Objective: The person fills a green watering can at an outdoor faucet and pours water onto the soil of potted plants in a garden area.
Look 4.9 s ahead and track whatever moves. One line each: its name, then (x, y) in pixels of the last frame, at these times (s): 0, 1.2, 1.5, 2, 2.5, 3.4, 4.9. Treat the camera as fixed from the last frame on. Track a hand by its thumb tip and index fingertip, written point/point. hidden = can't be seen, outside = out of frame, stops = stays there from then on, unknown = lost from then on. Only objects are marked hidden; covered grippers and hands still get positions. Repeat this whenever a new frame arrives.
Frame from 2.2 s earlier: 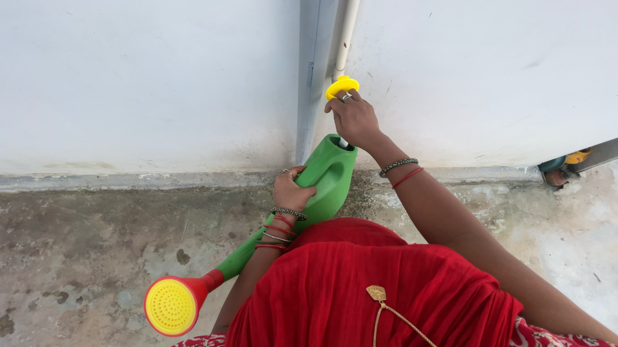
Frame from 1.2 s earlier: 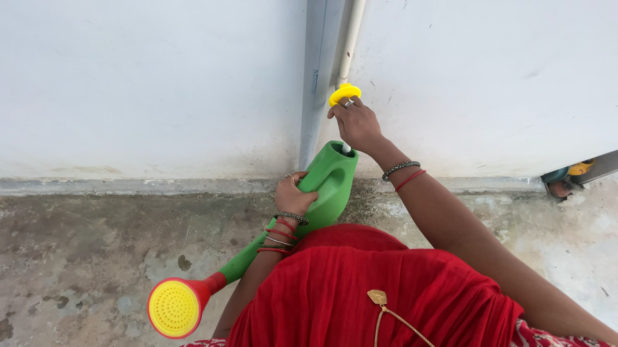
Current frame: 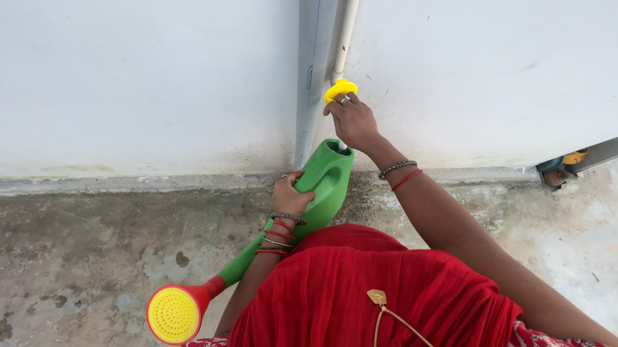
green watering can: (310, 201) (314, 199) (315, 198) (313, 202) (311, 203) (357, 223) outside
yellow watering can cap: (341, 91) (341, 91) (341, 91) (334, 93) (342, 93) (428, 211) outside
faucet knob: hidden hidden hidden (342, 112) (345, 110) (331, 122) hidden
left hand: (311, 193)/(302, 173) (315, 190)/(307, 170) (315, 191)/(307, 170) (313, 193)/(305, 173) (311, 194)/(304, 174) (368, 233)/(373, 214) outside
right hand: (334, 112)/(329, 113) (335, 113)/(329, 114) (335, 113)/(328, 113) (333, 124)/(328, 115) (332, 119)/(329, 102) (435, 206)/(432, 200) outside

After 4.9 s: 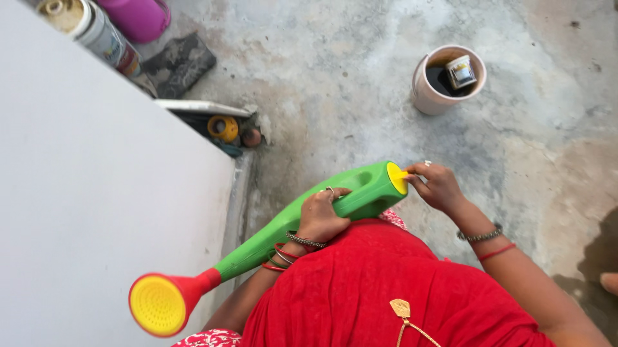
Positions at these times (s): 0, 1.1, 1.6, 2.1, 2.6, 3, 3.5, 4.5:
green watering can: (312, 207) outside outside outside outside outside outside outside
yellow watering can cap: (397, 177) outside outside outside outside outside outside outside
left hand: (346, 215)/(349, 193) outside outside outside outside outside outside outside
right hand: (405, 178)/(406, 171) outside outside outside outside outside outside outside

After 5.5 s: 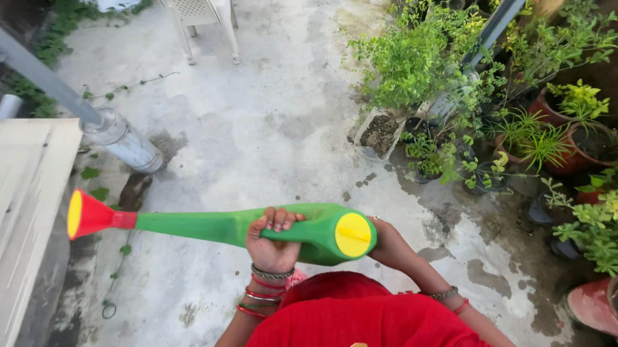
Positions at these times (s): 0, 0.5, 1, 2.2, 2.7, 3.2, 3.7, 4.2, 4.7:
green watering can: (270, 231) (250, 80) outside outside outside outside outside outside outside
yellow watering can cap: (352, 234) (306, 86) (323, 0) outside outside outside outside outside outside
left hand: (262, 219)/(267, 228) (243, 59)/(246, 69) outside outside outside outside outside outside outside
right hand: (354, 245)/(350, 225) (306, 103)/(306, 95) (324, 28)/(325, 22) outside outside outside outside outside outside

